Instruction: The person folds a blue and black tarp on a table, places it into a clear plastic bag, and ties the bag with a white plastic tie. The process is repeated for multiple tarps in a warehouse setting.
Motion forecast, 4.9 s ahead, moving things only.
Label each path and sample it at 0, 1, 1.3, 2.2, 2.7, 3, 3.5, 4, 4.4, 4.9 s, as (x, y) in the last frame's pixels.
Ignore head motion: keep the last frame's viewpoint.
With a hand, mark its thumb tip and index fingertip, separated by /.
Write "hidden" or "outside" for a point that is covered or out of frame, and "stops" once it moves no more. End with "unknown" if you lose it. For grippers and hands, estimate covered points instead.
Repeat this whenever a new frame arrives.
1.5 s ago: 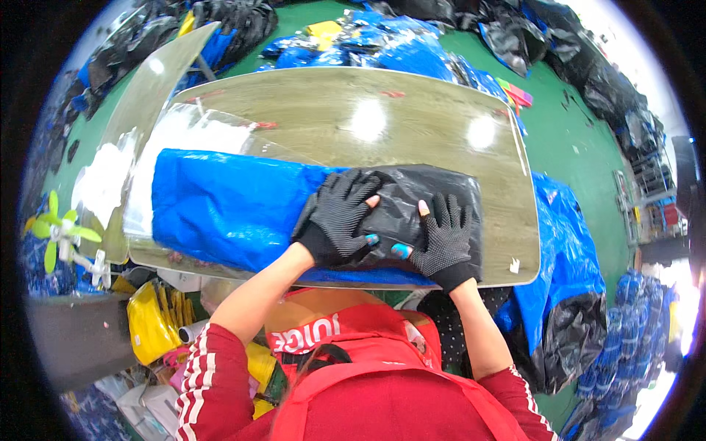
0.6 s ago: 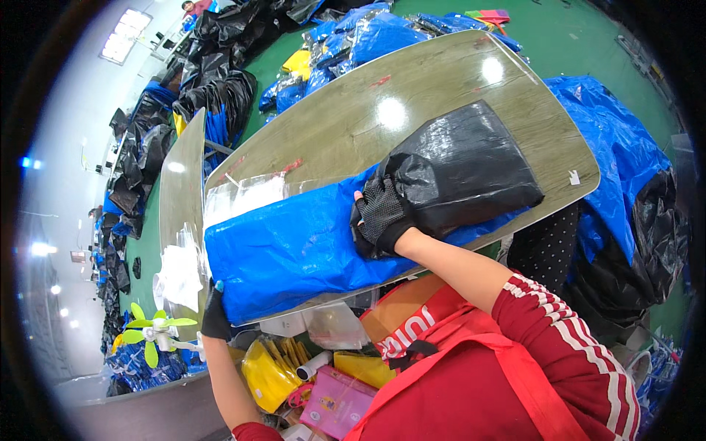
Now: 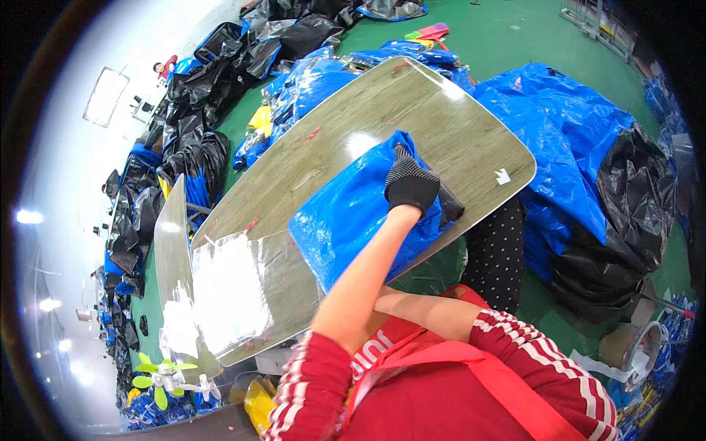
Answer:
blue and black tarp: (364, 209) (384, 229) (386, 230) (417, 248) (395, 263) (393, 260) (338, 335) (338, 329) stops
clear plastic bag: (276, 281) (276, 281) (276, 281) (276, 281) (280, 277) (277, 278) (260, 265) (263, 260) (268, 247) (280, 250)
left hand: (437, 168)/(406, 147) (374, 167)/(369, 154) (386, 172)/(387, 157) (420, 313)/(430, 306) (314, 285)/(302, 286) (301, 281)/(294, 274) (283, 290)/(282, 282) (282, 303)/(279, 299) (291, 307)/(278, 296) (278, 308)/(267, 309)
right hand: (335, 300)/(333, 293) (387, 124)/(382, 128) (416, 217)/(405, 208) (468, 237)/(460, 226) (422, 236)/(419, 221) (409, 229)/(410, 216) (373, 317)/(370, 301) (306, 248)/(315, 252) (322, 253)/(337, 254) (350, 262)/(366, 264)

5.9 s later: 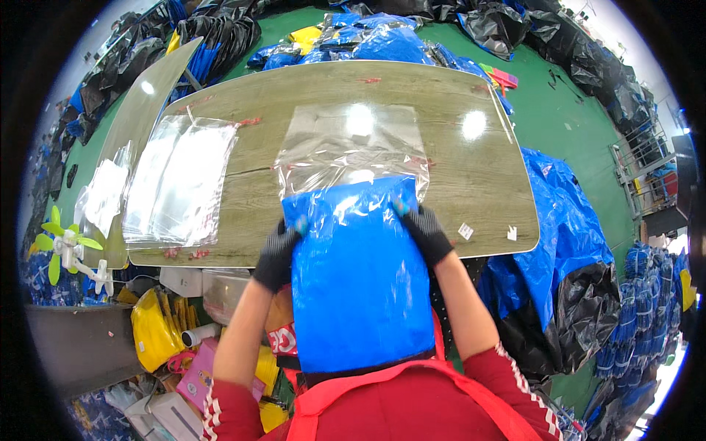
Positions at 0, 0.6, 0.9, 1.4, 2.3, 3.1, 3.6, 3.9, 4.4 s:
blue and black tarp: (360, 276) (370, 272) (376, 273) (396, 262) (407, 262) (395, 283) (387, 271) (388, 268) (399, 254)
clear plastic bag: (353, 165) (363, 185) (374, 202) (411, 203) (427, 223) (412, 228) (407, 232) stops
left hand: (298, 231)/(303, 222) (313, 230)/(323, 219) (335, 316)/(335, 302) (324, 237)/(326, 219) (373, 224)/(374, 200) (344, 321)/(343, 278) (351, 282)/(345, 256) (345, 283)/(347, 256) (347, 294)/(343, 251)
right hand: (400, 215)/(395, 215) (421, 214)/(413, 216) (417, 286)/(427, 255) (424, 293)/(431, 268) (421, 317)/(418, 285) (454, 288)/(442, 258) (438, 309)/(427, 275) (434, 302)/(429, 262) (438, 287)/(434, 249)

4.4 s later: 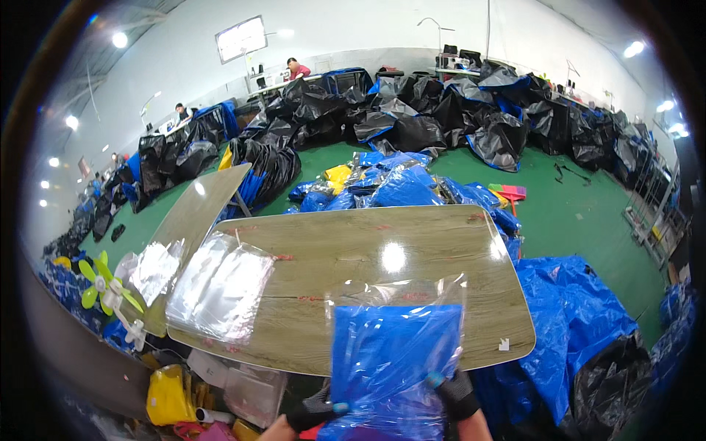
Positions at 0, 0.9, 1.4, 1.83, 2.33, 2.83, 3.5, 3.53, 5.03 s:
blue and black tarp: (393, 369) (369, 361) (369, 290) (392, 285) (357, 300) (340, 288) (389, 385) (390, 384) (379, 374)
clear plastic bag: (395, 353) (368, 359) (354, 285) (380, 298) (356, 314) (344, 298) (391, 376) (392, 375) (380, 366)
left hand: (346, 396)/(349, 366) (336, 404)/(339, 382) (368, 364)/(367, 352) (342, 290)/(325, 246) (288, 264)/(295, 255) (283, 231)/(275, 218) (347, 277)/(350, 285) (348, 281)/(351, 289) (320, 285)/(319, 274)
right hand: (421, 393)/(427, 365) (429, 362)/(427, 354) (439, 321)/(458, 281) (455, 286)/(509, 223) (460, 252)/(442, 244) (469, 218)/(468, 205) (434, 277)/(438, 271) (424, 280)/(430, 271) (520, 204)/(522, 210)

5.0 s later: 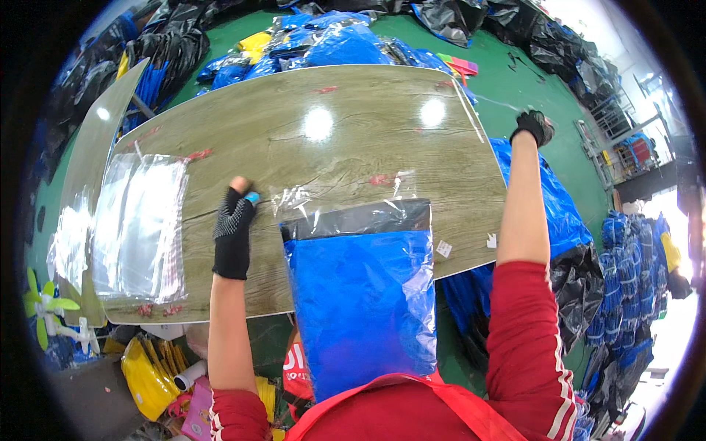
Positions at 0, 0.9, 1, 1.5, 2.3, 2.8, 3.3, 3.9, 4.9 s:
blue and black tarp: (362, 295) (356, 309) (356, 309) (350, 315) (337, 323) (335, 265) hidden hidden hidden
clear plastic bag: (360, 284) (356, 303) (356, 302) (350, 306) (337, 316) (336, 254) hidden hidden hidden
blue and black tarp: (560, 232) (560, 232) (560, 232) (560, 232) (560, 232) (560, 232) (558, 265) (564, 275) (470, 282)
left hand: (255, 188)/(250, 169) (331, 217)/(321, 202) (328, 232)/(326, 206) (304, 237)/(304, 214) (298, 234)/(292, 222) (246, 145)/(243, 143) (357, 133)/(343, 122) (322, 231)/(323, 227) (269, 182)/(276, 185)
right hand: (514, 86)/(514, 94) (393, 235)/(393, 225) (385, 230)/(385, 206) (349, 230)/(348, 225) (340, 244)/(348, 214) (481, 227)/(488, 217) (490, 215)/(488, 213) (546, 201)/(540, 204) (532, 281)/(536, 278)

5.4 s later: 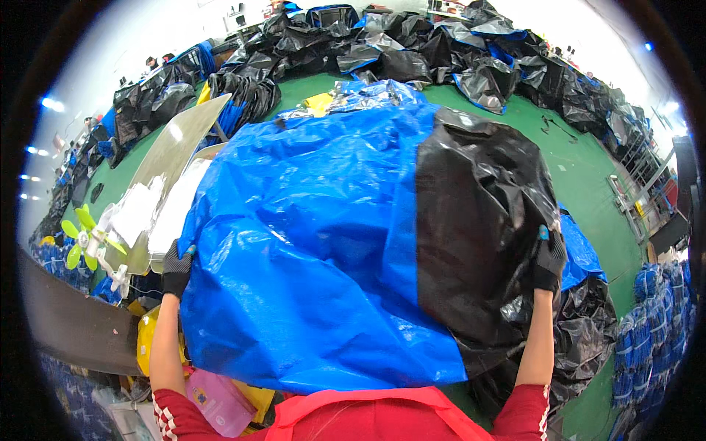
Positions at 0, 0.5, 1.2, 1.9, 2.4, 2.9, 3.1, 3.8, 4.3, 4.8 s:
blue and black tarp: (364, 243) (342, 229) (371, 214) (374, 211) (337, 223) (321, 240) (323, 243) (360, 220) (352, 220) (380, 212)
left hand: (192, 247)/(184, 242) (281, 214)/(283, 193) (375, 215)/(372, 192) (435, 251)/(448, 220) (236, 268)/(209, 249) (206, 353)/(199, 344) (172, 350)/(157, 346) (404, 272)/(420, 250) (291, 206)/(294, 189) (231, 186)/(224, 170)
right hand: (543, 228)/(545, 225) (449, 177)/(463, 177) (500, 173)/(513, 159) (510, 227)/(522, 225) (454, 218)/(470, 192) (461, 221)/(475, 195) (473, 231)/(489, 203) (437, 180)/(442, 169) (456, 235)/(449, 220) (459, 210)/(456, 189)

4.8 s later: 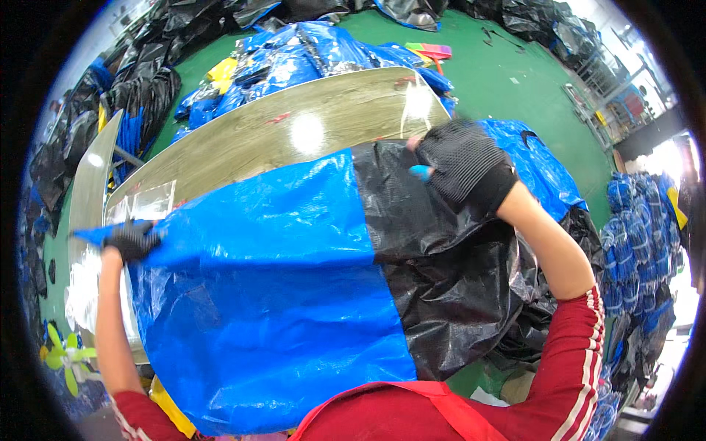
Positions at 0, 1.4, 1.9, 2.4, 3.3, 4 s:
blue and black tarp: (336, 276) (279, 266) (289, 257) (325, 243) (388, 252) (363, 248)
left hand: (150, 239)/(136, 221) (103, 321)/(117, 307) (131, 249)/(129, 243) (128, 257)/(119, 242) (435, 248)/(448, 220) (385, 247)/(406, 231)
right hand: (436, 200)/(425, 169) (382, 215)/(353, 205) (414, 223)/(383, 225) (407, 245)/(381, 227) (491, 300)/(496, 286) (531, 191)/(531, 178)

